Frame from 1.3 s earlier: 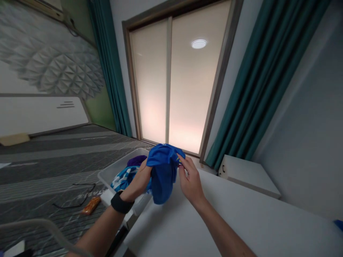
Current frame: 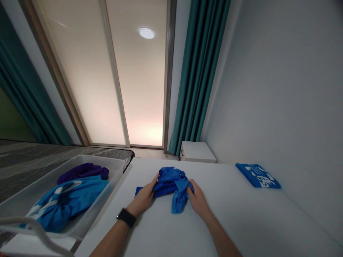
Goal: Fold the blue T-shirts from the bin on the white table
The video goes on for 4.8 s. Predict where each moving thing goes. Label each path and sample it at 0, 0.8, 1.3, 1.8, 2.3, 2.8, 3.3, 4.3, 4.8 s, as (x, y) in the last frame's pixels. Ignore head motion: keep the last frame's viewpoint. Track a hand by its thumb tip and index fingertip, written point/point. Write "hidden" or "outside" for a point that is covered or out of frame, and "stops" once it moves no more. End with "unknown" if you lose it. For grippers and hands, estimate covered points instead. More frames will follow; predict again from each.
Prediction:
left hand: (156, 192)/(160, 175) (151, 179)/(157, 181) (143, 174)/(143, 166) (155, 184)/(156, 172) (157, 187)/(160, 188) (150, 184)/(155, 175) (155, 183)/(157, 184) (164, 192)/(166, 193) (148, 176)/(150, 175)
right hand: (186, 184)/(183, 186) (183, 197)/(174, 189) (203, 182)/(198, 176) (184, 195)/(183, 178) (201, 183)/(199, 171) (201, 182)/(201, 173) (194, 184)/(191, 181) (186, 193)/(181, 178) (203, 189)/(194, 185)

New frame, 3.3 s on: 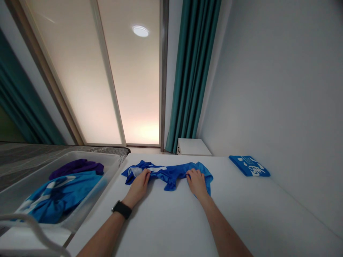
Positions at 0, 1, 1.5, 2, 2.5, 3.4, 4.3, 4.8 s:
royal blue Yantai Marathon T-shirt: (170, 173) (168, 175) (169, 175) (171, 177) (182, 181) (180, 169) (166, 159) (170, 168)
left hand: (149, 174)/(152, 175) (158, 182)/(161, 183) (142, 168)/(144, 167) (156, 177)/(160, 178) (152, 179)/(155, 176) (154, 181)/(151, 171) (151, 167)/(148, 158) (152, 188)/(152, 177)
right hand: (188, 175)/(185, 173) (180, 183)/(175, 169) (197, 180)/(189, 176) (179, 201)/(167, 191) (223, 192)/(211, 187) (188, 181)/(184, 172) (184, 167)/(179, 160) (197, 194)/(186, 184)

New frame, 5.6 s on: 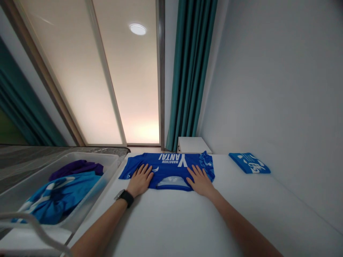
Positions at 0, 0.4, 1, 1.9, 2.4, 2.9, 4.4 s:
royal blue Yantai Marathon T-shirt: (170, 168) (170, 170) (172, 181) (174, 182) (171, 182) (178, 190) (177, 192)
left hand: (153, 176)/(153, 168) (157, 185)/(157, 173) (157, 204)/(162, 187) (150, 188)/(151, 175) (142, 195)/(140, 182) (147, 182)/(148, 170) (158, 167)/(155, 160)
right hand: (186, 179)/(187, 169) (186, 184)/(187, 172) (185, 206)/(183, 189) (193, 195)/(189, 185) (174, 194)/(173, 181) (183, 192)/(178, 186) (192, 178)/(193, 170)

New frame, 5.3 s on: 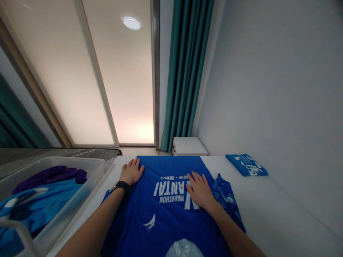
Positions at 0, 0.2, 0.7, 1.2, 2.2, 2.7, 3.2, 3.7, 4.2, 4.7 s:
royal blue Yantai Marathon T-shirt: (171, 200) (172, 199) (172, 197) (174, 196) (166, 196) (168, 195) (167, 191) stops
left hand: (143, 166)/(139, 159) (143, 166)/(140, 159) (144, 167)/(140, 159) (147, 164)/(145, 157) (142, 163)/(139, 157) (157, 181)/(156, 169) (154, 172)/(152, 164) unknown
right hand: (188, 184)/(188, 174) (188, 184)/(188, 174) (195, 163)/(196, 157) (200, 165)/(203, 159) (191, 165)/(194, 159) (178, 181)/(181, 170) (178, 175)/(180, 165) (178, 181)/(179, 170) (178, 192)/(180, 178) (179, 191)/(180, 178)

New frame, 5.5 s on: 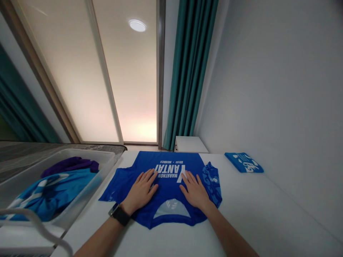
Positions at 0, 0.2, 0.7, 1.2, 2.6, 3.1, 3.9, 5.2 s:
left hand: (157, 186)/(159, 173) (166, 197)/(170, 183) (200, 181)/(202, 179) (202, 182)/(203, 182) (206, 187)/(208, 181) (205, 186)/(208, 180) (205, 185)/(208, 180) (207, 165)/(209, 167)
right hand: (181, 185)/(182, 174) (188, 182)/(188, 171) (213, 182)/(210, 172) (215, 181)/(212, 173) (223, 177)/(221, 174) (213, 167)/(210, 161) (216, 168)/(213, 161) (216, 164)/(215, 167)

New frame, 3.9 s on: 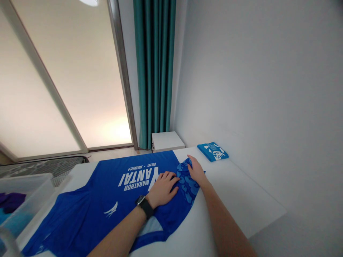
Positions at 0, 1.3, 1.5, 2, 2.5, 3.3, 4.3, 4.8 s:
left hand: (178, 188)/(181, 181) (180, 164)/(182, 165) (181, 163)/(182, 166) (181, 163)/(183, 165) (181, 162)/(181, 166) (173, 172)/(176, 173) (158, 174)/(163, 171) (155, 170)/(160, 166)
right hand: (189, 165)/(186, 158) (189, 160)/(188, 164) (191, 159)/(188, 159) (187, 161)/(186, 159) (185, 161)/(186, 162) (184, 162)/(184, 164) (194, 165)/(195, 166) (168, 161)/(164, 159)

